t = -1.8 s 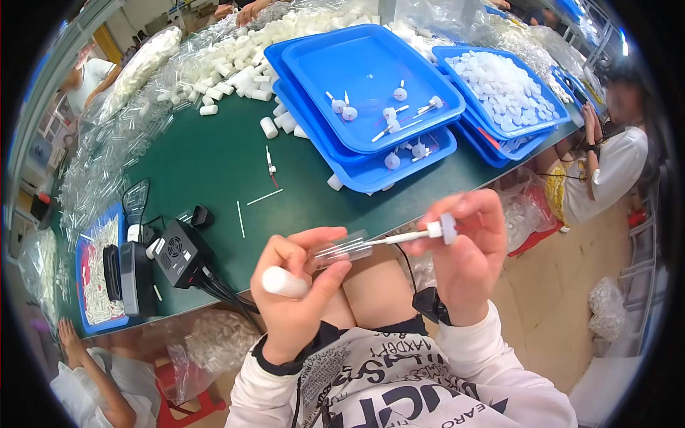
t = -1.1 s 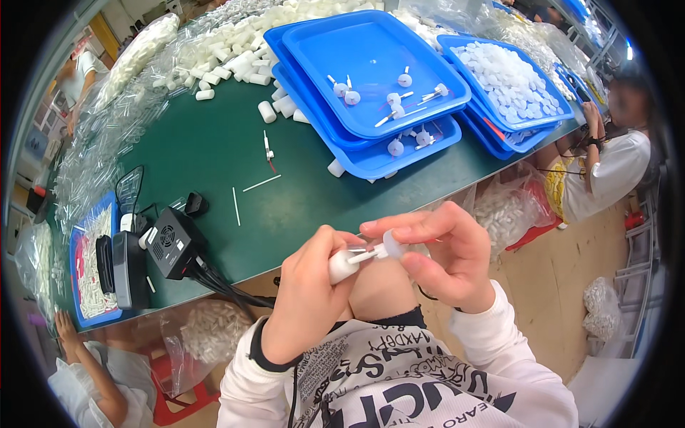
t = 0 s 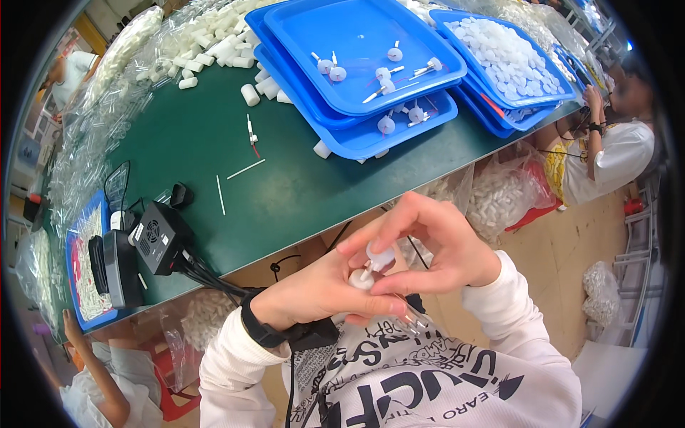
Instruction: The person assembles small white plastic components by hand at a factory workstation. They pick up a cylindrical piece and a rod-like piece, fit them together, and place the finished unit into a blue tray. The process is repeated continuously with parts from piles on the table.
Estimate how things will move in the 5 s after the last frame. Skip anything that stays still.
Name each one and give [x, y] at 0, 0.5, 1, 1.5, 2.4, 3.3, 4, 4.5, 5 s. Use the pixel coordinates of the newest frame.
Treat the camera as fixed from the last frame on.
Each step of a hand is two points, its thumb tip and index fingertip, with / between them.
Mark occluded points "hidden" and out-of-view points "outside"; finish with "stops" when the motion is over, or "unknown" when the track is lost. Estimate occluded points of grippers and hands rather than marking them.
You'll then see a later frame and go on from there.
white foam cylinder: [361, 280] [365, 261] [369, 267] [377, 227] [413, 216] [396, 238] [397, 252] [398, 256] [396, 260]
clear plastic tube: [414, 322] [423, 293] [375, 295] [325, 295] hidden [347, 252] [346, 260] [364, 270] [348, 272]
translucent cap with white rod: [379, 257] [377, 227] [378, 256] [412, 208] [442, 210] [423, 231] [428, 250] [422, 247] [426, 252]
left hand: [407, 305]/[404, 276] [410, 284]/[406, 262] [405, 289]/[417, 252] [329, 248]/[352, 252] [326, 235]/[351, 211] [360, 265]/[361, 238] [355, 275]/[351, 246] [366, 282]/[373, 274] [361, 287]/[350, 264]
right hand: [378, 292]/[387, 247] [371, 256]/[379, 222] [388, 271]/[382, 248] [401, 233]/[419, 201] [425, 227]/[429, 197] [409, 244]/[407, 226] [408, 266]/[409, 252] [406, 263]/[405, 244] [399, 272]/[404, 253]

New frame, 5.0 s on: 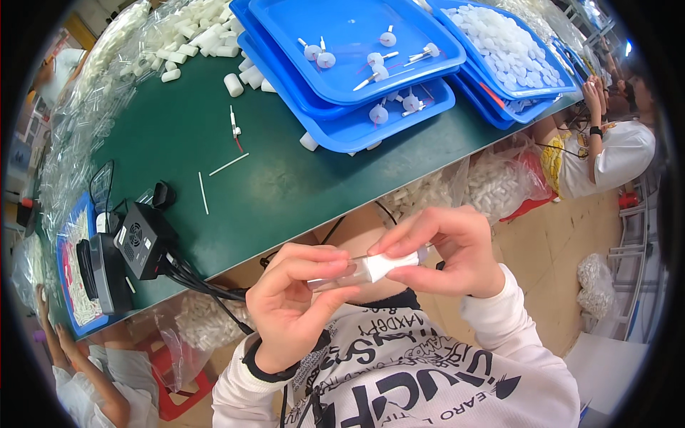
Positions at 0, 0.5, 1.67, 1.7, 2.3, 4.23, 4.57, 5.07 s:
white foam cylinder: [390, 263] [375, 259] [326, 252] [326, 253] [344, 276] [345, 251] [345, 255] [338, 251]
clear plastic tube: [338, 276] [345, 268] [322, 255] [322, 256] [341, 280] [347, 254] [345, 258] [339, 255]
translucent cap with white rod: [422, 255] [402, 250] [340, 241] [341, 242] [359, 266] [335, 239] [338, 243] [335, 239]
left hand: [352, 291]/[340, 268] [347, 284]/[331, 264] [322, 261]/[323, 244] [318, 260]/[322, 244] [347, 286]/[343, 257] [324, 244]/[352, 241] [322, 247]/[355, 245] [321, 245]/[343, 243]
right hand: [392, 276]/[398, 256] [414, 259]/[405, 226] [366, 261]/[348, 230] [367, 263]/[348, 228] [364, 271]/[357, 257] [340, 255]/[336, 264] [335, 259]/[334, 263] [338, 252]/[318, 265]

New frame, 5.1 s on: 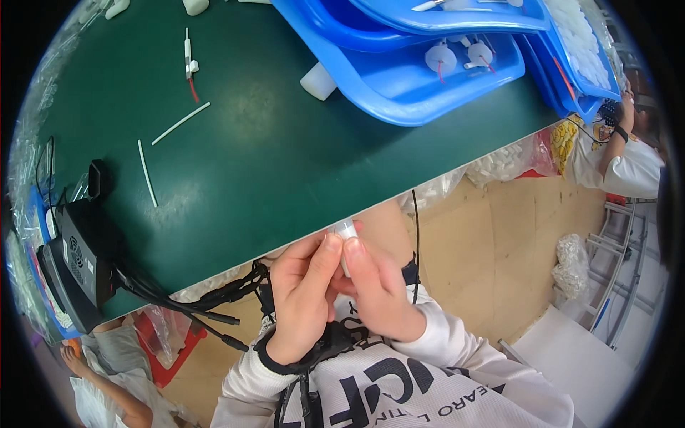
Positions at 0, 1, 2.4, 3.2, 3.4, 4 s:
white foam cylinder: [347, 242] [368, 276] [387, 237] [384, 246] [384, 236] [395, 223]
clear plastic tube: [348, 248] [365, 280] [381, 239] [379, 247] [379, 236] [391, 222]
translucent cap with white rod: [342, 225] [382, 261] [418, 229] [409, 249] [408, 242] [417, 231]
left hand: [324, 236]/[351, 226] [376, 283]/[359, 245] [377, 263]/[357, 240] [362, 261]/[349, 244] [361, 254]/[346, 238] [375, 240]/[368, 219]
right hand: [349, 248]/[319, 258] [407, 280]/[403, 237] [395, 254]/[426, 229] [391, 265]/[397, 235] [391, 259]/[397, 224] [400, 238]/[407, 210]

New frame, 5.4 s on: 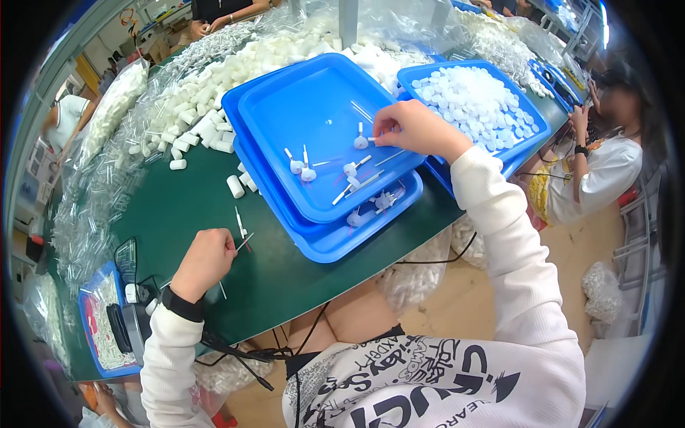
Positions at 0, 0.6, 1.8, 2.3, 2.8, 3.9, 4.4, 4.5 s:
white foam cylinder: [236, 186] [236, 186] hidden hidden [120, 173] [292, 342] [286, 360] [285, 363]
translucent cap with white rod: [361, 140] [349, 139] [438, 183] [440, 255] [400, 233] [340, 347] [301, 382] [299, 387]
left hand: [231, 252]/[228, 251] [224, 247]/[225, 243] [228, 168]/[225, 169] [154, 179]/[143, 172] [151, 175]/[140, 176] [307, 345]/[295, 336] [288, 367]/[284, 351] [287, 369]/[282, 352]
right hand: [381, 141]/[381, 134] [357, 141]/[349, 122] [438, 195]/[439, 165] [436, 258]/[434, 250] [390, 246]/[389, 223] [338, 352]/[305, 344] [308, 394]/[245, 350] [302, 400]/[239, 347]

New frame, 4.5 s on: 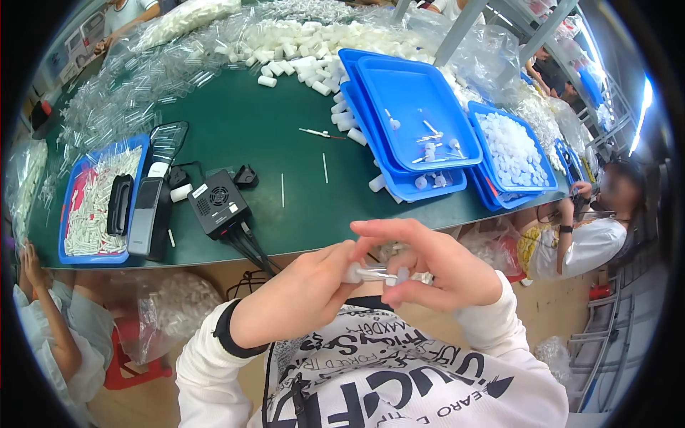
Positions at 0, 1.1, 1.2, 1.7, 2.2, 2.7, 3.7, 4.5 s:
white foam cylinder: [352, 273] [359, 243] [358, 230] [354, 234] [379, 220] [361, 219] [357, 224] [362, 230]
translucent cap with white rod: [398, 276] [390, 230] [383, 220] [368, 232] [399, 207] [385, 216] [377, 220] [382, 230]
clear plastic tube: hidden hidden hidden hidden hidden [331, 230] [313, 236] hidden
left hand: [349, 281]/[359, 258] [367, 250]/[360, 238] [365, 243]/[358, 228] [368, 249]/[366, 223] [348, 239]/[343, 230] [359, 235]/[353, 210] [355, 241]/[350, 217] [360, 243]/[361, 224]
right hand: [386, 299]/[359, 220] [387, 242]/[389, 220] [377, 235]/[381, 215] [368, 245]/[360, 223] [390, 215]/[387, 202] [394, 226]/[406, 196] [377, 236]/[387, 214] [376, 244]/[376, 222]

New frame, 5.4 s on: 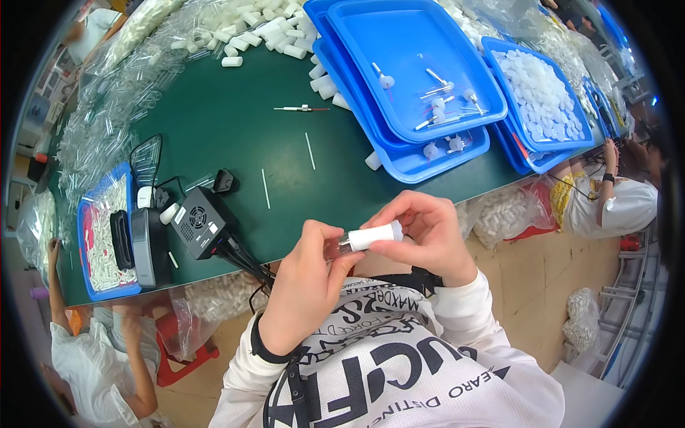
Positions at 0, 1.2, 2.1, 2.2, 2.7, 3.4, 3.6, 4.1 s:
white foam cylinder: [370, 236] [352, 266] [362, 259] [365, 260] [355, 275] [354, 256] stops
translucent cap with white rod: [396, 230] [376, 262] [373, 247] [378, 246] [369, 266] [353, 244] [356, 243] [355, 250]
clear plastic tube: [336, 248] [346, 267] [359, 262] [361, 263] [351, 277] [353, 261] [360, 261] [355, 263]
left hand: [357, 254]/[335, 239] [363, 278]/[355, 253] [358, 262]/[373, 257] [364, 265]/[377, 259] [362, 279]/[367, 265] [344, 249]/[368, 250] [349, 246]/[373, 247] [346, 251]/[369, 261]
right hand: [377, 245]/[378, 224] [379, 264]/[377, 245] [397, 245]/[398, 219] [378, 260]/[380, 235] [377, 275]/[375, 255] [357, 264]/[348, 277] [366, 255]/[353, 276] [357, 260]/[349, 281]

